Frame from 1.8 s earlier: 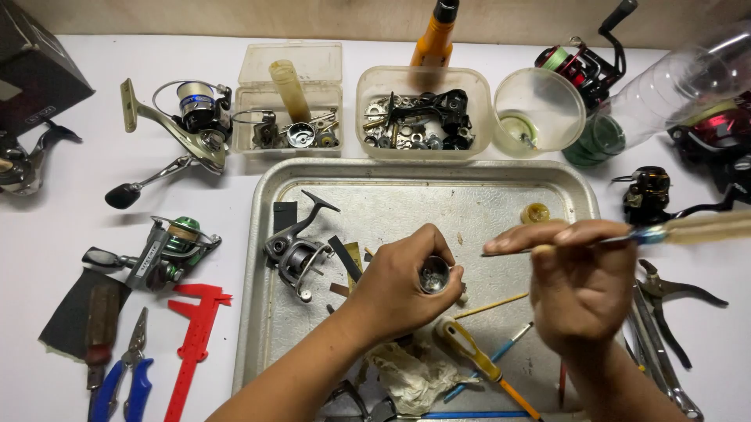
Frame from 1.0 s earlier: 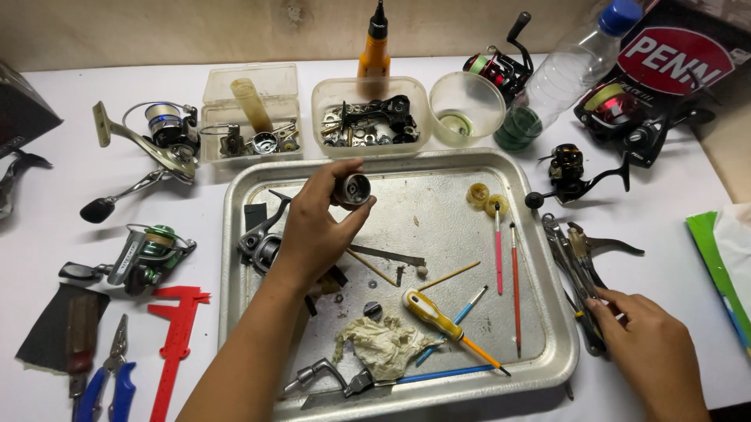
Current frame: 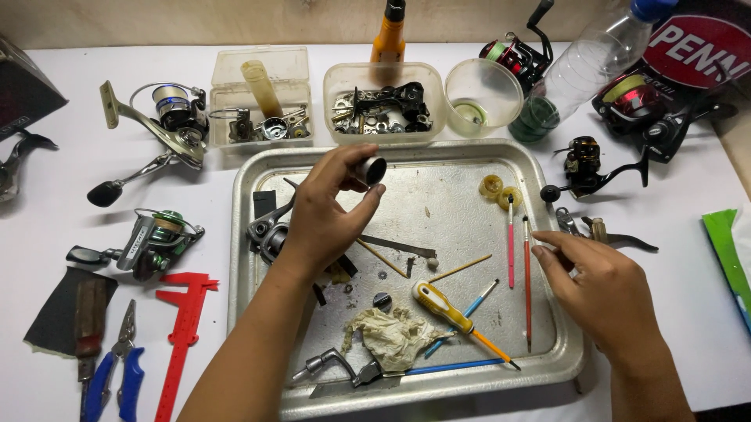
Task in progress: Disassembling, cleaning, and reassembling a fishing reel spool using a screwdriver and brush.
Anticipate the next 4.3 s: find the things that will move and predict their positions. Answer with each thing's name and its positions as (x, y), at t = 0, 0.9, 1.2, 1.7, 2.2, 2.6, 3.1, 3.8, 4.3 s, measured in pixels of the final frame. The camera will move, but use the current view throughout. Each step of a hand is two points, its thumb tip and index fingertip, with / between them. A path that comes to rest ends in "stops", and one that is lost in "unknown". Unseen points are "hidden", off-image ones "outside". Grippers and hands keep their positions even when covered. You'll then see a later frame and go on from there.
silver metal reel spool: (370, 170) (380, 176) (380, 176) (380, 175) (385, 178) (389, 183) stops
small dark blue brush: (476, 118) (499, 105) (506, 105) (510, 115) (419, 188) (426, 184) (426, 182) (426, 189) (429, 191)
left hand: (380, 189)/(378, 150) (390, 194)/(384, 155) (390, 194)/(383, 157) (396, 196)/(385, 159) (395, 196)/(383, 158) (402, 197)/(398, 163) (398, 197)/(400, 164) (395, 197)/(388, 160) (398, 199)/(390, 160)
right hand: (541, 252)/(536, 236) (498, 97)/(499, 96) (510, 103)/(509, 100) (548, 112)/(537, 116) (439, 191)/(426, 188) (445, 193)/(435, 190) (443, 191)/(430, 189) (440, 202)/(430, 200) (441, 204)/(430, 201)

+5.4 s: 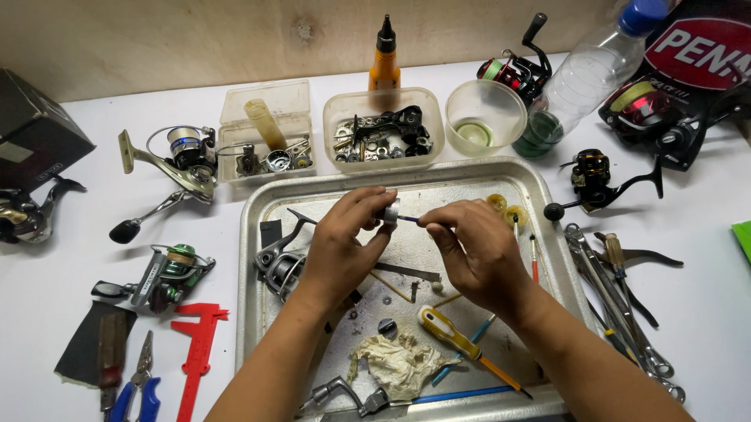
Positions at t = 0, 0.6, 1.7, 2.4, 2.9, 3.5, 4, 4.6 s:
silver metal reel spool: (388, 212) (369, 201) (333, 211) (366, 225) (376, 232) (386, 238) (378, 231) (390, 226)
small dark blue brush: (412, 219) (513, 125) (480, 136) stops
crumpled off-white rag: (395, 361) (395, 361) (387, 356) (427, 227) (396, 244) (415, 243) (392, 247) (401, 241)
left hand: (390, 224)/(396, 193) (388, 216)/(370, 179) (310, 191)/(349, 205) (349, 197)/(385, 215) (363, 204)/(392, 225) (377, 211)/(398, 233) (367, 203)/(394, 225) (376, 206)/(396, 219)
right hand: (431, 225)/(421, 219) (524, 133)/(516, 126) (391, 354)/(398, 353) (419, 193)/(413, 188) (393, 232)/(383, 233) (395, 230)/(391, 226) (395, 235)/(382, 231) (403, 237)/(391, 226)

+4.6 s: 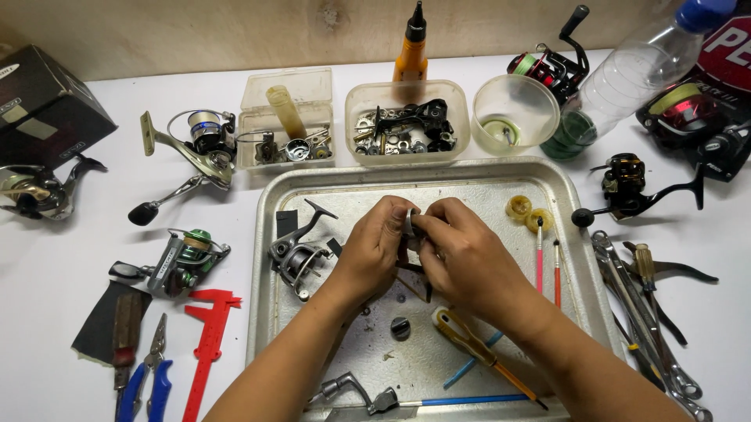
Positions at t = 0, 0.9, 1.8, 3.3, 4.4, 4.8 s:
silver metal reel spool: (410, 224) (401, 225) (394, 226) (399, 228) (414, 231) (403, 231)
left hand: (397, 203)/(416, 216) (385, 202)/(417, 216) (374, 204)/(407, 214) (392, 214)/(413, 211) (400, 221)/(423, 222) (399, 219)/(419, 218)
right hand: (423, 236)/(412, 224) (427, 228)/(416, 232) (432, 229)/(426, 221) (422, 229)/(435, 233) (412, 241)/(442, 271) (428, 230)/(450, 246)

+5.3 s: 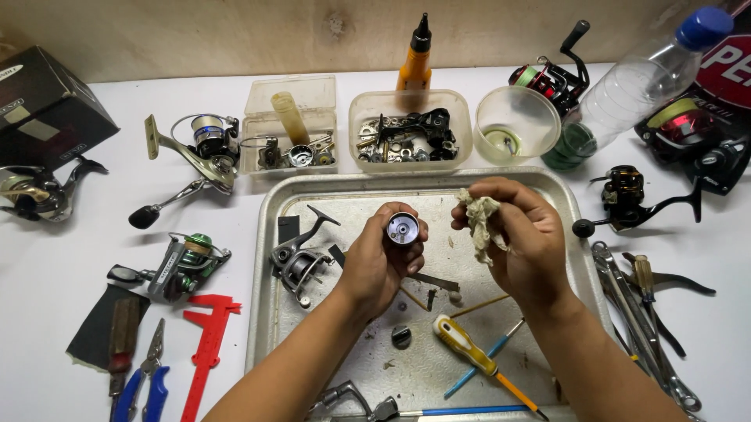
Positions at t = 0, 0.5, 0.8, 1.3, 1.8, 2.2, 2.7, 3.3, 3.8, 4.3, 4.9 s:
silver metal reel spool: (401, 230) (410, 233) (410, 239) (411, 245) (411, 247) (412, 250) (416, 253) (410, 247) (406, 237) (408, 238) (401, 241)
crumpled off-white rag: (481, 223) (472, 227) (462, 218) (451, 224) (445, 236) (414, 247) (428, 260) (424, 250) (420, 257) (425, 261) (457, 235)
left hand: (391, 213)/(413, 212) (396, 212)/(422, 219) (396, 207)/(429, 229) (399, 207)/(427, 241) (402, 208)/(422, 240) (400, 208)/(416, 250) (399, 213)/(418, 252) (398, 207)/(414, 241) (402, 209)/(406, 228) (400, 210)/(408, 226) (391, 216)/(406, 214)
right hand: (488, 206)/(477, 195) (470, 204)/(461, 187) (467, 201)/(456, 187) (448, 217)/(445, 198) (431, 238)/(427, 222) (417, 243)/(408, 258) (426, 256)/(425, 258) (422, 242)/(410, 239) (417, 249)/(404, 240) (421, 253)/(408, 244) (461, 224)/(449, 213)

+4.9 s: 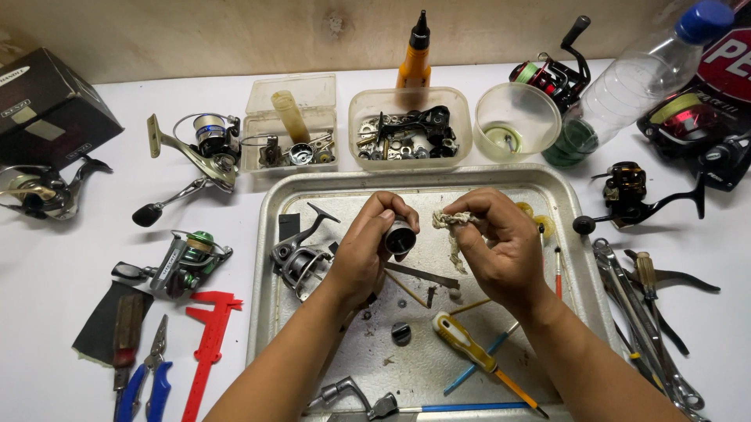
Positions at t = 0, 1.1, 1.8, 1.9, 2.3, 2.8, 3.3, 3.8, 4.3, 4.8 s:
silver metal reel spool: (399, 238) (380, 208) (376, 232) (378, 244) (378, 271) (395, 292) (386, 276) (383, 275) (386, 278) (381, 266)
crumpled off-white rag: (454, 231) (419, 285) (420, 269) (419, 267) (419, 270) (421, 268) (431, 254) (406, 274) (410, 279) (443, 252)
left hand: (389, 213)/(404, 211) (359, 191)/(390, 179) (354, 224)/(384, 196) (357, 237)/(383, 213) (393, 294)/(392, 247) (407, 324)/(407, 275) (399, 297)/(394, 260) (397, 295)/(390, 256) (391, 294)/(387, 261) (399, 284)/(390, 246)
right hand: (458, 220)/(446, 209) (419, 278)/(409, 285) (423, 259)/(415, 266) (423, 256)/(414, 265) (422, 256)/(417, 266) (426, 258)/(416, 263) (417, 251)/(411, 244) (396, 280)/(396, 274) (407, 282)/(404, 272) (435, 255)/(434, 230)

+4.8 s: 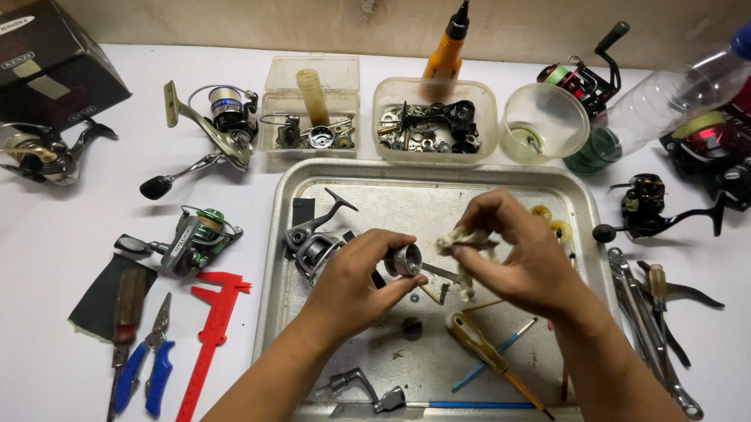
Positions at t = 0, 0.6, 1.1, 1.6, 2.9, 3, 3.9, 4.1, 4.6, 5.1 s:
crumpled off-white rag: (465, 251) (436, 369) stops
left hand: (421, 280)/(416, 240) (426, 288)/(422, 241) (423, 279)/(421, 235) (418, 278)/(417, 239) (419, 272)/(405, 261) (418, 274)/(406, 261) (418, 271)/(405, 262) (417, 270)/(404, 263) (418, 272)/(397, 258) (424, 283)/(409, 246)
right hand: (460, 253)/(463, 228) (473, 332)/(468, 310) (452, 256)/(469, 265) (448, 264)/(466, 268) (426, 266)/(418, 250) (427, 267)/(417, 251) (428, 267)/(418, 251) (427, 266)/(417, 250) (428, 266)/(418, 251) (420, 279)/(417, 245)

